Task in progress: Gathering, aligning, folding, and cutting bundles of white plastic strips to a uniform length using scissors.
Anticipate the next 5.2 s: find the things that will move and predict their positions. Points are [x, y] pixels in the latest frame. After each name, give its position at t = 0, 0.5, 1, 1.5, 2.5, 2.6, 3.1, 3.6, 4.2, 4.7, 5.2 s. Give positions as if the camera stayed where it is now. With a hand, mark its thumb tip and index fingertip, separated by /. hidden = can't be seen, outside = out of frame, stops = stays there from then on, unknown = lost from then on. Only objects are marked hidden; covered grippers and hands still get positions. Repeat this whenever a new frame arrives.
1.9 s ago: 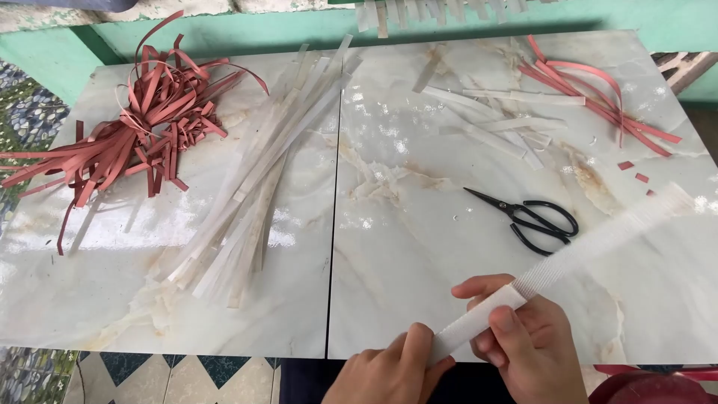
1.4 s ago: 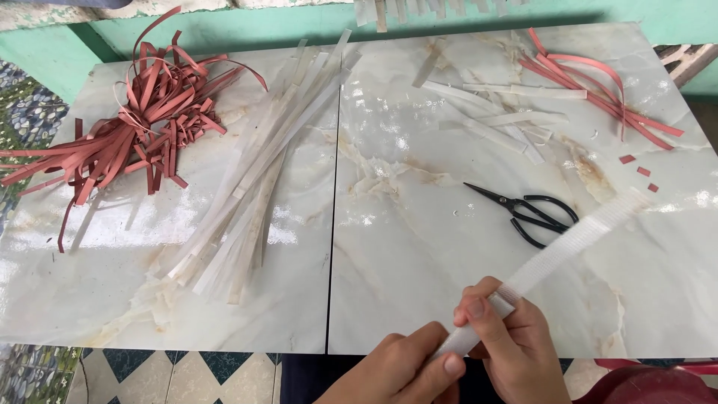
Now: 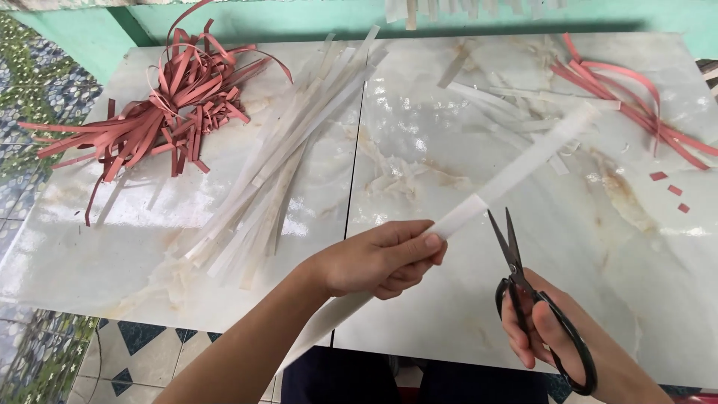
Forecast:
black scissors: [525, 290] [526, 289] [515, 288] [510, 273] [515, 234] [518, 230] [533, 196] [584, 188] [541, 214] [552, 222] [552, 222]
bundle of white plastic strips: [393, 264] [400, 265] [393, 262] [394, 257] [414, 229] [419, 221] [429, 194] [395, 201] [386, 189] [450, 147] [467, 167]
left hand: [440, 238]/[429, 266] [443, 259]/[423, 285] [440, 256]/[417, 276] [444, 251]/[418, 266] [460, 219]/[436, 240] [464, 212]/[440, 233] [476, 186]/[454, 204] [441, 191]/[420, 210] [425, 133]/[413, 172] [442, 121]/[474, 131] [457, 167]/[487, 179]
right hand: [541, 301]/[508, 323] [531, 304]/[527, 325] [501, 282]/[520, 326] [500, 265]/[512, 316] [508, 225]/[520, 280] [508, 222]/[524, 271] [523, 184]/[539, 236] [564, 192]/[587, 218] [542, 210]/[542, 188] [433, 235]/[421, 229] [390, 318]/[381, 277]

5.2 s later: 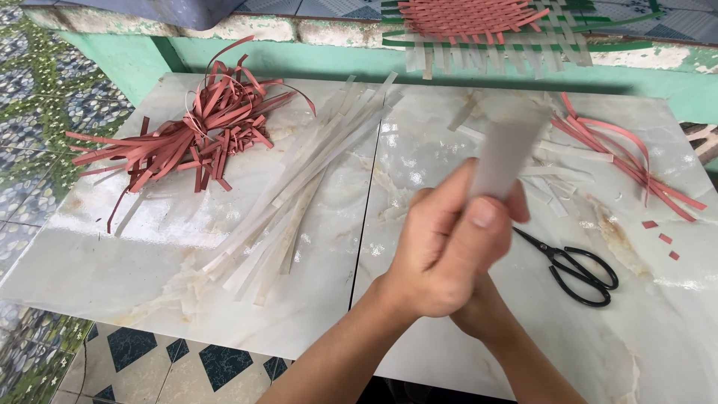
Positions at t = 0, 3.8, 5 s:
bundle of white plastic strips: [485, 208] [471, 306] [430, 287]
left hand: [492, 209]/[510, 220] [440, 249]/[485, 306] [409, 196]/[417, 227]

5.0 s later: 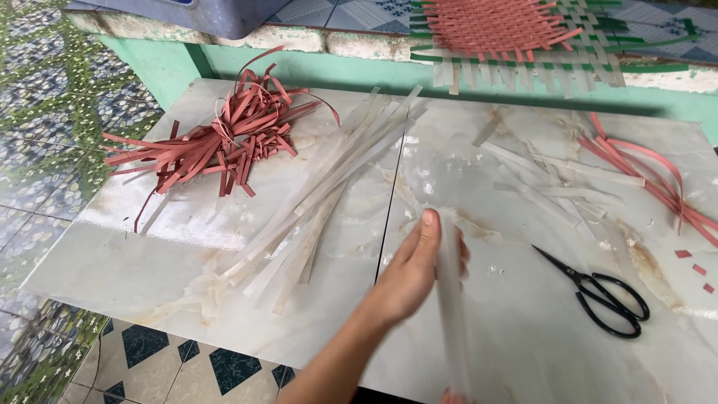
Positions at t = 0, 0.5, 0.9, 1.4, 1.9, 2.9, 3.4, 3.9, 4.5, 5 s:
bundle of white plastic strips: [452, 309] [544, 296] [533, 295] [515, 292] [515, 293] [518, 311] [506, 310] [507, 315] [511, 306] [509, 314]
long white plastic strip: hidden [318, 191] [336, 178] [469, 211] [494, 244] [492, 270] [515, 277] [516, 268] [520, 260] [521, 259]
left hand: [435, 214]/[440, 245] [326, 195]/[321, 187] [345, 189]/[346, 199] [451, 333]/[458, 328] [474, 370]/[472, 362] unknown

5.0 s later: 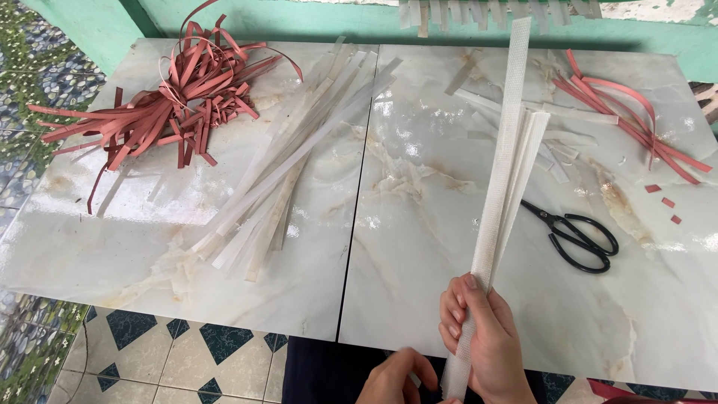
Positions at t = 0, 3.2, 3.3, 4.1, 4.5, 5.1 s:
bundle of white plastic strips: [485, 264] [667, 247] [665, 246] [430, 278] [425, 279] [627, 229]
long white plastic strip: [495, 208] [505, 326] [496, 318] [404, 235] [406, 236] [658, 201]
left hand: [465, 399]/[430, 389] [119, 353]/[127, 366] [39, 383]/[52, 373] [328, 49]/[369, 65] [347, 28]/[377, 37] [515, 376]/[484, 353]
right hand: [464, 276]/[463, 312] [716, 260]/[621, 277] [691, 250]/[615, 277] [446, 324]/[418, 366] [449, 322]/[428, 370] [675, 222]/[585, 261]

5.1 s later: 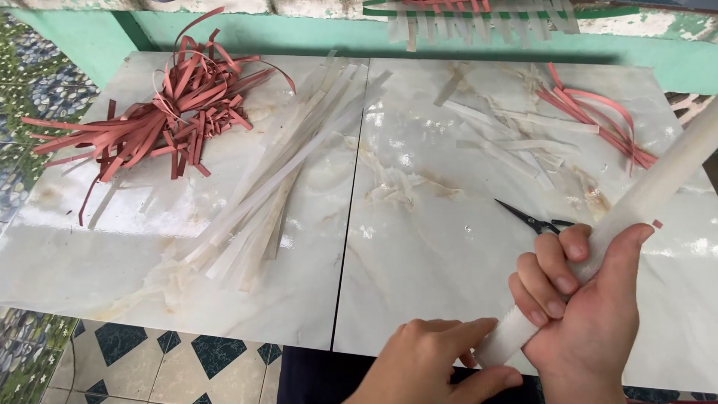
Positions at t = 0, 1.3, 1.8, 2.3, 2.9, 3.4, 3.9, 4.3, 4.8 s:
bundle of white plastic strips: [611, 230] [513, 219] [493, 230] [474, 234] [460, 238] [423, 256] [410, 259] [419, 299] [399, 335]
long white plastic strip: [639, 202] [525, 181] [503, 185] [481, 188] [452, 181] [405, 205] [392, 206] [497, 290] [491, 325]
left hand: [511, 376]/[480, 355] [478, 367]/[480, 344] [465, 369]/[478, 356] [447, 370]/[455, 376] [428, 326]/[428, 318] [447, 217]/[440, 245] [444, 207]/[417, 281] [483, 282]/[459, 280] [488, 332]/[453, 324]
right hand: [656, 222]/[574, 261] [522, 209]/[485, 256] [502, 223]/[466, 273] [477, 246]/[457, 296] [458, 277]/[454, 325] unknown

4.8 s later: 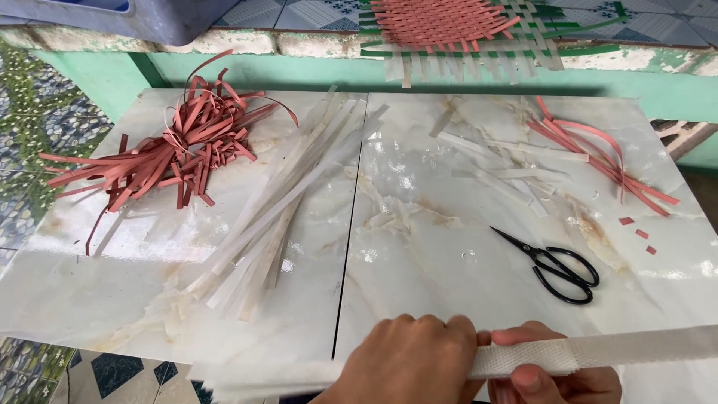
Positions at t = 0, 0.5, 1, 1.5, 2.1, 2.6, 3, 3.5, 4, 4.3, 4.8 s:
black scissors: [547, 261] [547, 261] [547, 261] [547, 261] [547, 261] [544, 257] [587, 347] [521, 363] [514, 353] [511, 353] [514, 361]
bundle of white plastic strips: [393, 370] outside [425, 377] [392, 368] [369, 324] [382, 309] [368, 307] stops
long white plastic strip: [482, 361] [547, 387] [475, 354] [453, 357] [412, 314] [428, 302] [416, 299] [413, 305] [406, 297] [409, 299] [411, 303]
left hand: [480, 367]/[448, 359] outside [502, 367]/[449, 366] [490, 370]/[448, 352] [458, 321]/[423, 310] [460, 313]/[423, 300] [450, 307]/[414, 296] [462, 318]/[426, 301] [455, 311]/[425, 293] [456, 309]/[425, 300] [457, 316]/[423, 305]
right hand: [524, 372]/[501, 342] outside [502, 321]/[492, 333] [515, 347]/[488, 335] [554, 285]/[542, 269] [567, 280]/[565, 268] [550, 350]/[544, 364] [540, 382]/[505, 392] [515, 350]/[502, 398] [501, 349]/[505, 390] [521, 366]/[497, 394]

